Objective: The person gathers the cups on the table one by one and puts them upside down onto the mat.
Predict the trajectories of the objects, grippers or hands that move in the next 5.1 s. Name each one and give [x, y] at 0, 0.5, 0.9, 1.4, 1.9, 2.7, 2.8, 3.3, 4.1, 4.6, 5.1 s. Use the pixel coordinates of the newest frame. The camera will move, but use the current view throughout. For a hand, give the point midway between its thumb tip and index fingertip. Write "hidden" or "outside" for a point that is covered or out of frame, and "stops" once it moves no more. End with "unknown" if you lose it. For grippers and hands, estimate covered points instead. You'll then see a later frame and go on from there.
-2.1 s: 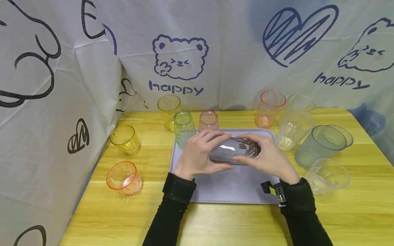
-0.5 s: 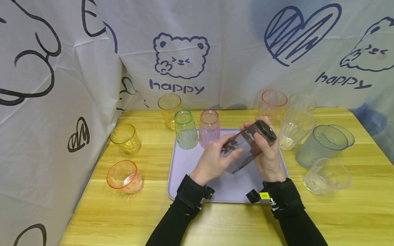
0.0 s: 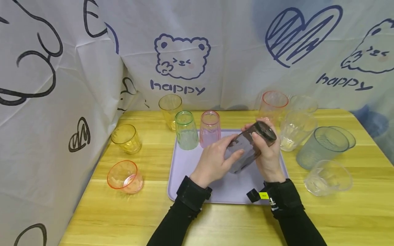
dark gray translucent cup: [249, 146] [245, 140] [240, 134] [236, 131] stops
left hand: [238, 142] [222, 132] [209, 122] [208, 122] [208, 124] [208, 125] [208, 125] [208, 125] [197, 118] [174, 101] [167, 91]
right hand: [250, 127] [241, 125] [233, 121] [228, 120] [226, 120] [230, 129] [230, 129] [231, 130] [236, 120] [222, 121] [202, 125]

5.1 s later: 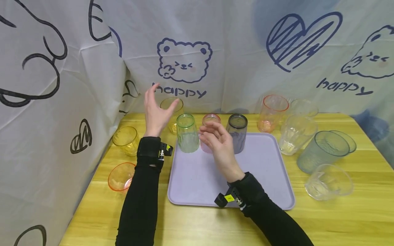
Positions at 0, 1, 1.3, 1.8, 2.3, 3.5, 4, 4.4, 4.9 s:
tall amber translucent cup: [173, 115] [172, 116] [168, 121] [161, 128] [161, 128] [172, 132] [199, 137] [203, 139] [209, 140]
left hand: [169, 93] [173, 103] [169, 107] [161, 115] [164, 119] [175, 119] [196, 122] [197, 124] [202, 125]
right hand: [203, 128] [198, 135] [196, 137] [198, 138] [200, 139] [206, 140] [220, 140] stops

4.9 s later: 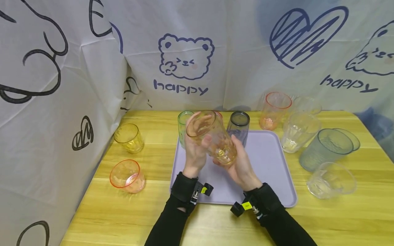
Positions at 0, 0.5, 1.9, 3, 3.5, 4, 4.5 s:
tall amber translucent cup: [211, 138] [217, 136] [234, 144] [251, 139] [255, 142] [257, 141] [263, 139]
left hand: [204, 123] [207, 123] [229, 145] [240, 142] [241, 140] [239, 140] [224, 131]
right hand: [224, 136] [231, 134] [247, 128] [262, 121] stops

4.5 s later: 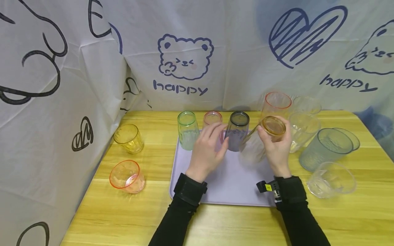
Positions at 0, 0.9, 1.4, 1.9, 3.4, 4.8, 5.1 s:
left hand: [224, 131] [210, 127] [209, 128] unknown
right hand: [261, 123] [261, 123] [261, 123] [261, 131] [262, 131] [258, 123] [256, 124]

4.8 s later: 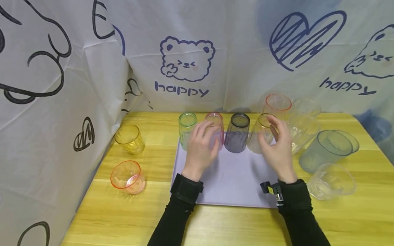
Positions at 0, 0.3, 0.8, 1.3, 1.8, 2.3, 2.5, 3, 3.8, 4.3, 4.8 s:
tall pink cup with red rim: [276, 107] [276, 107] [276, 107] [276, 107] [276, 107] [275, 107] [275, 107] [274, 107] [278, 96] [278, 81] [261, 93]
left hand: [216, 131] [218, 134] [227, 126] [242, 120] [255, 121] [264, 129] [265, 131] [265, 132] [246, 122] [234, 116] [221, 112]
right hand: [259, 124] [257, 125] [271, 127] [286, 109] [277, 98] [269, 102] [267, 104] [265, 104] [270, 93] [277, 76] [271, 90]

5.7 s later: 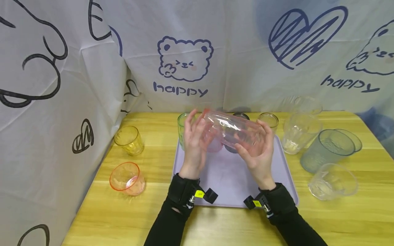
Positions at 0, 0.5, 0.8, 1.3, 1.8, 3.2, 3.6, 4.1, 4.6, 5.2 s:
tall pink cup with red rim: [233, 131] [224, 135] [220, 135] [217, 139] [220, 139] [217, 148] [200, 153] [188, 153] stops
left hand: [199, 114] [199, 116] [198, 116] [211, 120] [217, 123] [223, 139] [205, 143] [193, 143] [190, 146] [189, 154]
right hand: [241, 133] [232, 139] [231, 140] [220, 146] [217, 148] [219, 155] [215, 156] [211, 157] unknown

